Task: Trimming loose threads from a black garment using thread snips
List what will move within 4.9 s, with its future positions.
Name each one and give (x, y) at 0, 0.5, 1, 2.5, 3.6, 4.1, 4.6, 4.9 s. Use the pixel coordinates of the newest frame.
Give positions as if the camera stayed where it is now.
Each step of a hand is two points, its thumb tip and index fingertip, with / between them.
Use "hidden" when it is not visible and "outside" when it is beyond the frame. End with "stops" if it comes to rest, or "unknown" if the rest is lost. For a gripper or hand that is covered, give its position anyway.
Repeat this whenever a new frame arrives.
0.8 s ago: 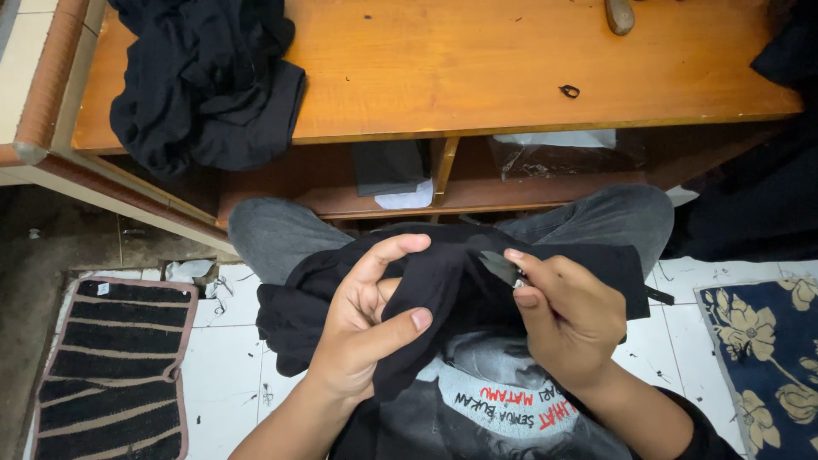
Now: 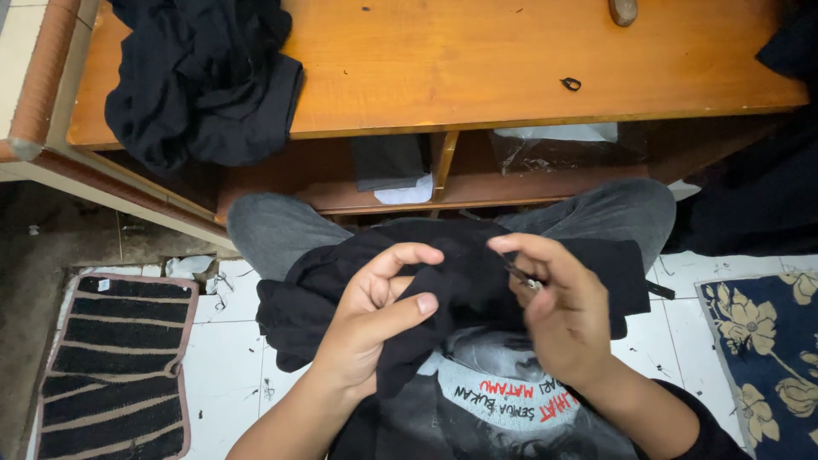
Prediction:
metal thread snips: (524, 277) (534, 293) (550, 293) (502, 301) (504, 300) (508, 295) (508, 298) (507, 303)
left hand: (434, 300)/(438, 260) (443, 309)/(441, 265) (429, 314)/(420, 269) (453, 311)/(427, 334) (455, 312)/(423, 337) (456, 310)/(427, 333) (456, 315)/(444, 327) (455, 316)/(440, 326)
right hand: (531, 297)/(496, 248) (491, 288)/(489, 293) (505, 285)/(501, 286) (492, 308)/(506, 272) (492, 307)/(506, 273) (496, 305)/(510, 268) (497, 308)/(510, 271) (495, 312)/(508, 277)

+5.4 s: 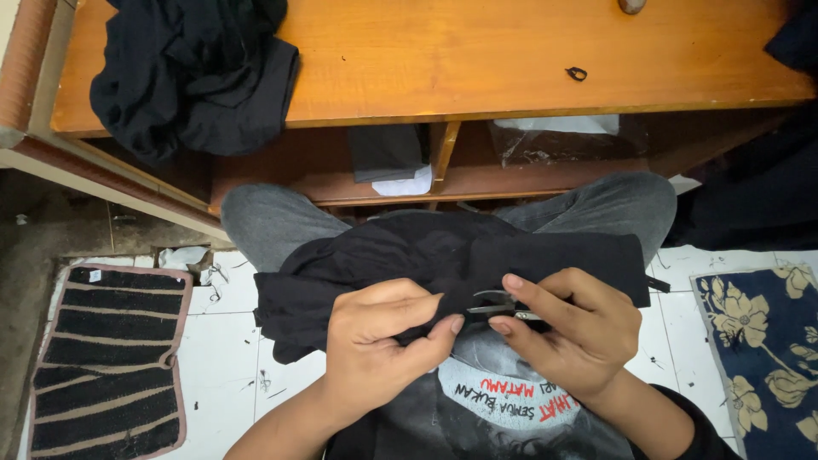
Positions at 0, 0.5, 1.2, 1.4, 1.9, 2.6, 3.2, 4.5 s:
metal thread snips: (509, 307) (539, 296) (557, 276) (579, 306) (516, 318) (522, 317) (566, 268) (511, 293)
left hand: (460, 315)/(455, 320) (451, 315)/(436, 322) (401, 269)/(432, 297) (427, 291)/(393, 329) (433, 300)/(391, 328) (441, 301)/(435, 332) (466, 334)/(425, 347) (452, 324)/(410, 341)
right hand: (497, 317)/(512, 281) (528, 313)/(524, 263) (499, 282)/(538, 287) (500, 294)/(554, 311) (524, 284)/(506, 303) (507, 285)/(514, 303) (551, 307)/(543, 290) (520, 276)/(480, 296)

